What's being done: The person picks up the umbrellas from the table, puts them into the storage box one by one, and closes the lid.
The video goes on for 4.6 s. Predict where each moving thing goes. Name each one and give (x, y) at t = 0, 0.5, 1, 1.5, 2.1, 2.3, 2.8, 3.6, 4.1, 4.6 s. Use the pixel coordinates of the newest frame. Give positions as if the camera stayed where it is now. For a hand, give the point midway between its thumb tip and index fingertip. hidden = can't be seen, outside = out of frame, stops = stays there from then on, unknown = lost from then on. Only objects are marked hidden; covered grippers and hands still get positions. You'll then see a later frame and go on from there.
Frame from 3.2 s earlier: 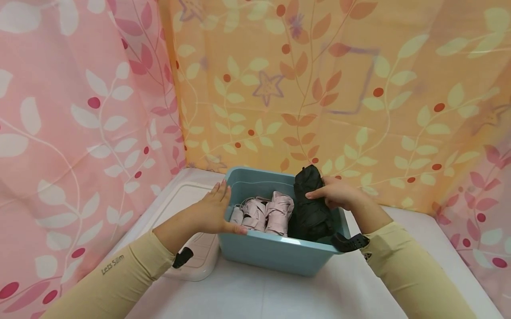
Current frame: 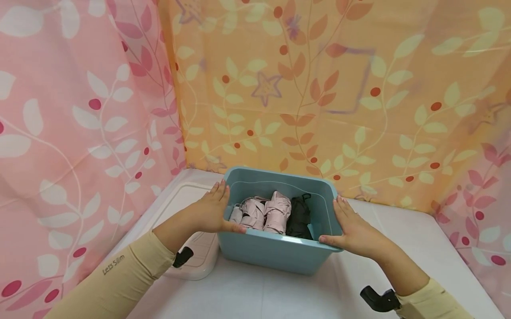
left hand: (235, 208) (235, 207) (235, 206) (216, 195) (175, 186) (167, 188) (153, 201) (139, 215) (142, 221) (145, 220)

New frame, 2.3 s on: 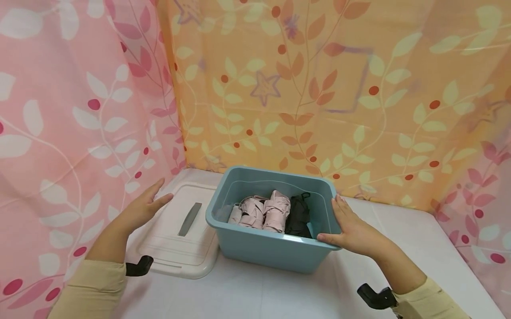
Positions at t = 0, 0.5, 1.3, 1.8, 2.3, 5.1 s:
left hand: (166, 188) (152, 201) (138, 215) (142, 220) (145, 220) unknown

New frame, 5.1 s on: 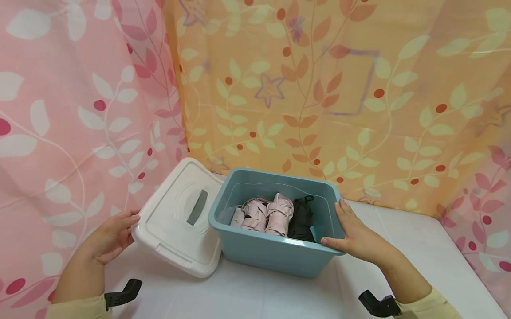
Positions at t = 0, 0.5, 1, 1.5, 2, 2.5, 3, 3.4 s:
white box lid with gray handle: hidden (197, 206) (196, 192) (190, 172) (181, 149) (186, 131) (227, 136) hidden

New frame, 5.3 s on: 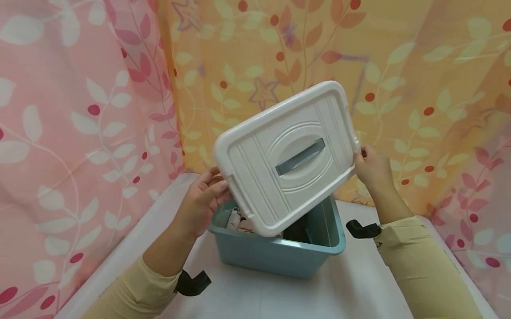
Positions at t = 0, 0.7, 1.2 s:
left hand: (228, 175) (237, 186) unknown

